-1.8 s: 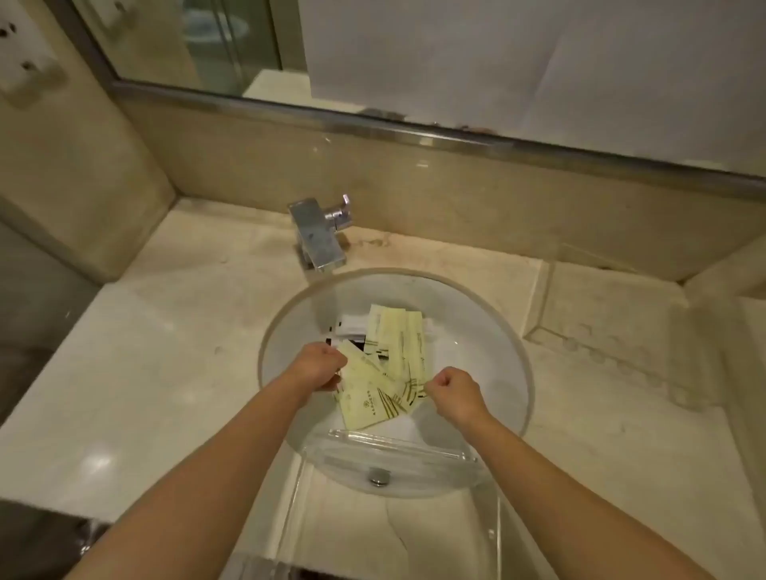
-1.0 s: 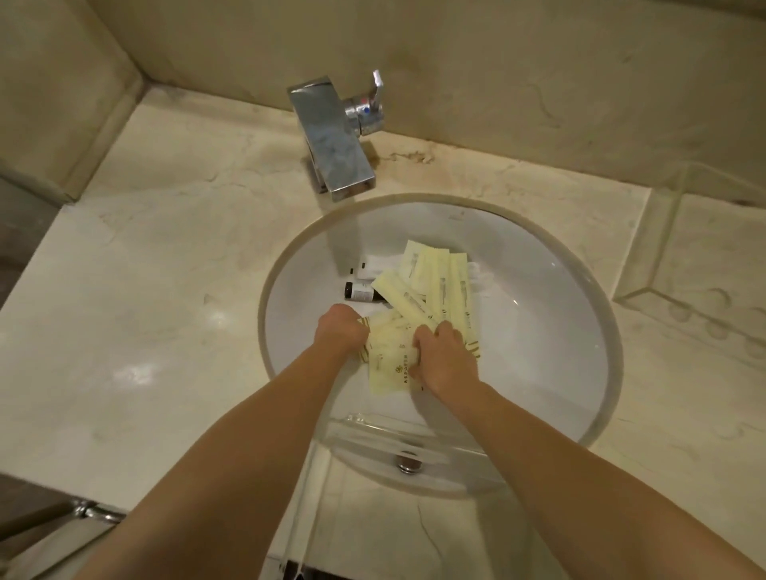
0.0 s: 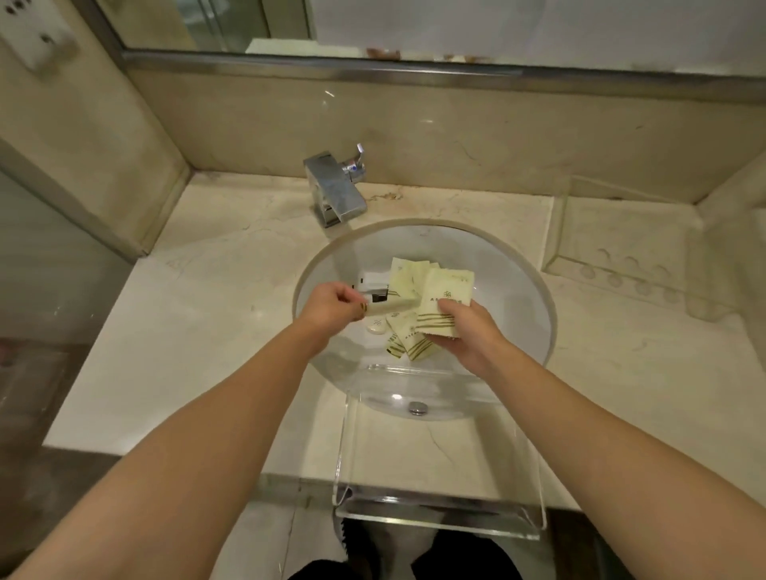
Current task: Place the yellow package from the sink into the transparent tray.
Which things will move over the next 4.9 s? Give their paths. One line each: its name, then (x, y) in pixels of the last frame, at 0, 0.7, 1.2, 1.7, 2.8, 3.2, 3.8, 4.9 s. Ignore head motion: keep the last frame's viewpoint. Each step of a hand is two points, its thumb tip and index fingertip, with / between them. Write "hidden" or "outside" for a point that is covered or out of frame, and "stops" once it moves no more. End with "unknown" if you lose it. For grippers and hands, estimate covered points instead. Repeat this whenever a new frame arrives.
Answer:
square yellow packet: (388, 307) (405, 360) (412, 409) (400, 432) (397, 455) (395, 464) (394, 467) (392, 470)
square yellow packet: (444, 300) (476, 360) (475, 398) (473, 437) (460, 470) (457, 474) stops
left hand: (358, 311)/(362, 307) (354, 381)/(373, 389) (381, 407)/(380, 399) (373, 411)/(392, 403) (392, 466)/(397, 430) (390, 472)/(386, 438) (391, 470)/(382, 441) (409, 453)/(399, 423)
right hand: (438, 305)/(434, 299) (471, 355)/(463, 352) (469, 401)/(470, 379) (486, 418)/(510, 408) (443, 475)/(460, 428) (435, 467)/(451, 434) (427, 483)/(449, 437) (438, 465)/(459, 436)

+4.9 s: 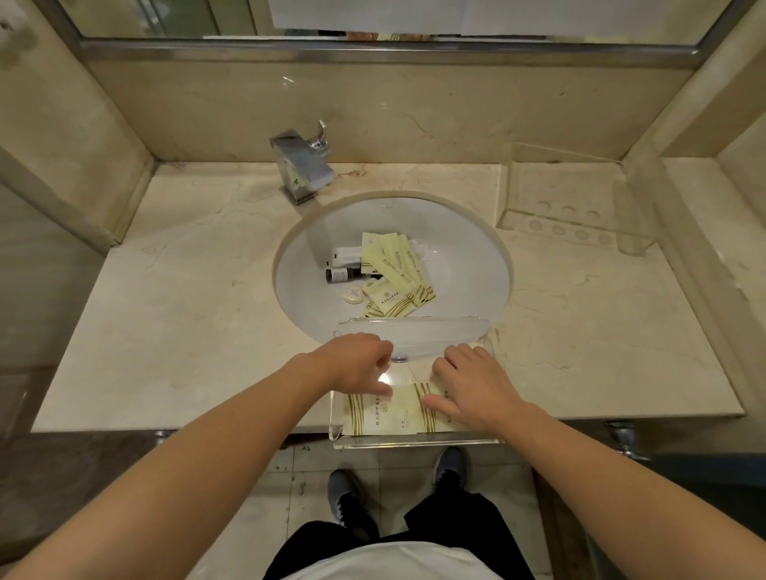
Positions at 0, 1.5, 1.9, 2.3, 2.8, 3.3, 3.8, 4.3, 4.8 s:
square yellow packet: (370, 249) (370, 249) (375, 251) (377, 249) (357, 252) (374, 250) (394, 300) (381, 359) (382, 391)
square yellow packet: (384, 295) (392, 288) (387, 287) (386, 293) (390, 273) (400, 259) (423, 327) (450, 357) (451, 393)
left hand: (394, 388)/(383, 365) (375, 283)/(377, 282) (364, 271)/(362, 270) (370, 271)/(370, 273) (353, 262)/(346, 258) (378, 280)/(369, 279) (361, 307)/(365, 291) (351, 334)/(359, 334) (350, 368)/(360, 365)
right hand: (420, 395)/(437, 372) (401, 298)/(400, 284) (389, 293)/(408, 278) (382, 283)/(395, 293) (400, 265)/(393, 264) (390, 261)/(384, 249) (433, 313)/(428, 296) (461, 360)/(466, 323) (447, 386)/(445, 369)

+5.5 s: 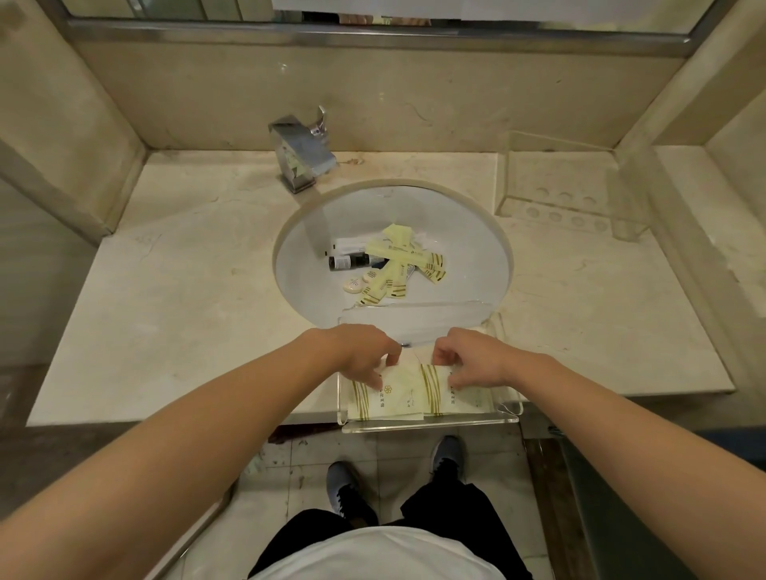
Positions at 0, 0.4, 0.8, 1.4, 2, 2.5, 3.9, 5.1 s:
long yellow packet: (381, 281) (381, 281) (381, 281) (381, 281) (381, 281) (376, 280) (385, 247) (414, 357)
long yellow packet: (399, 280) (399, 280) (399, 280) (399, 280) (399, 280) (396, 267) (422, 227) (484, 290)
left hand: (386, 384)/(394, 362) (386, 390)/(398, 365) (387, 393)/(385, 369) (410, 340)/(390, 335) (366, 274)/(365, 277) (377, 288)/(371, 290) (367, 272)/(365, 256) (368, 339)/(385, 331)
right hand: (449, 380)/(440, 367) (443, 388)/(436, 367) (441, 394)/(440, 367) (420, 350)/(439, 349) (429, 278)/(429, 285) (395, 295)/(382, 277) (407, 244)/(396, 240) (482, 282)/(474, 277)

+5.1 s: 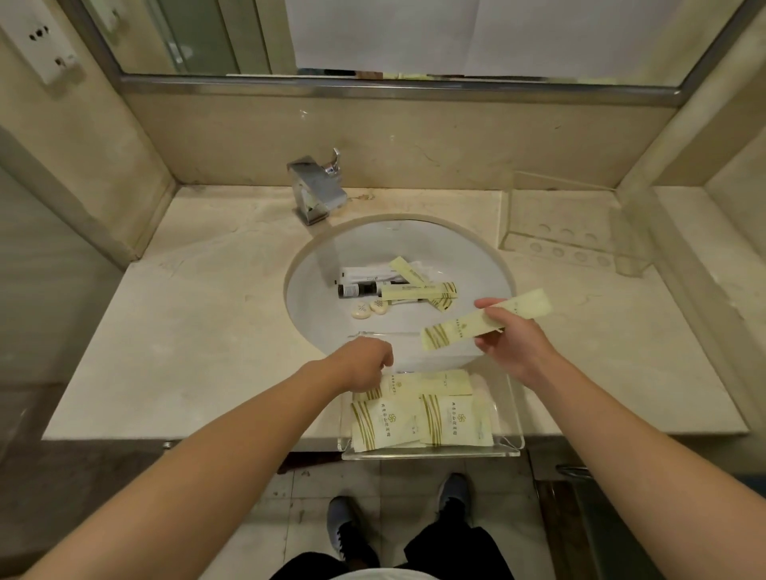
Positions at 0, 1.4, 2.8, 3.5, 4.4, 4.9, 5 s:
long yellow packet: (485, 321) (419, 379) (417, 387) stops
long yellow packet: (415, 277) (415, 277) (415, 277) (412, 272) (410, 262) (403, 270) (399, 276)
long yellow packet: (418, 292) (418, 292) (418, 292) (411, 281) (427, 252) (426, 274) (419, 283)
left hand: (371, 366)/(389, 358) (389, 430)/(390, 393) (391, 301)/(391, 303) (422, 303)/(427, 304) (417, 278)/(417, 278) (390, 289)/(394, 281) (382, 295)/(387, 288)
right hand: (483, 313)/(475, 308) (433, 377)/(436, 362) (449, 311)/(448, 314) (436, 301)/(434, 288) (419, 282)/(410, 274) (445, 261)/(452, 249) (448, 273)/(452, 250)

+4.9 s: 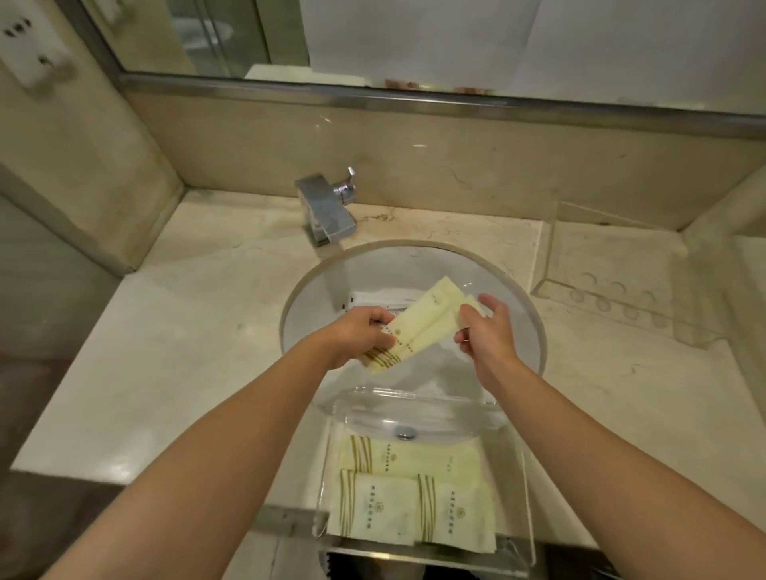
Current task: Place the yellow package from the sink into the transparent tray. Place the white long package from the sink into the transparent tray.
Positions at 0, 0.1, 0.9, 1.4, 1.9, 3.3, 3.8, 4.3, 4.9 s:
long yellow packet: (413, 318) (407, 326) (375, 371) (397, 405) (411, 426) (406, 433) stops
long yellow packet: (438, 329) (429, 339) (401, 425) (399, 434) hidden hidden hidden hidden hidden
long white packages: (383, 299) (383, 299) (383, 299) (383, 299) (383, 299) (383, 299) (383, 299) (393, 300) (395, 310)
left hand: (395, 341)/(400, 332) (384, 349)/(391, 340) (349, 387)/(354, 376) (360, 391)/(379, 393) (376, 406)/(379, 401) (359, 360)/(344, 360) (344, 316)/(333, 311) (350, 305)/(346, 306) (362, 316)/(355, 312)
right hand: (464, 313)/(474, 296) (466, 328)/(474, 299) (453, 419)/(457, 406) (450, 416)/(482, 401) (468, 428)/(469, 412) (467, 367)/(469, 378) (445, 339)/(450, 331) (438, 318)/(434, 290) (439, 319)/(434, 307)

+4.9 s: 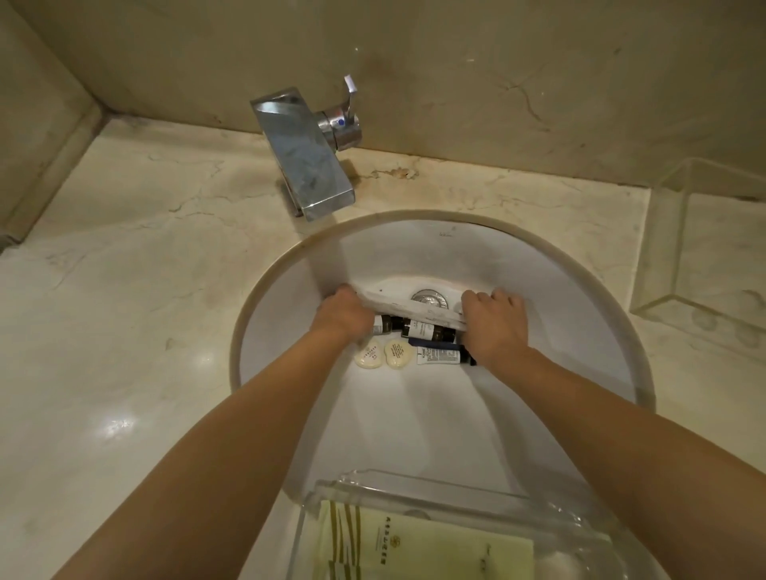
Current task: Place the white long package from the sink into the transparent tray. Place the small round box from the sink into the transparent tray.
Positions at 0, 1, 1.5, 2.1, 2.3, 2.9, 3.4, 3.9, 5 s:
long white packages: (412, 310) (445, 370) (442, 452) (439, 542) (427, 534) (410, 538) (451, 576) stops
left hand: (364, 316)/(356, 307) (389, 369)/(399, 348) (346, 459)/(361, 419) (301, 522)/(348, 499) (240, 481)/(279, 474) (255, 499)/(268, 498) (324, 562)/outside outside/(359, 574) (344, 417)/(325, 434)
right hand: (472, 326)/(466, 308) (529, 386)/(535, 357) (521, 503)/(539, 460) (598, 563)/outside outside (590, 572)/(574, 573) outside/(597, 557) outside/(527, 558) (554, 480)/(552, 486)

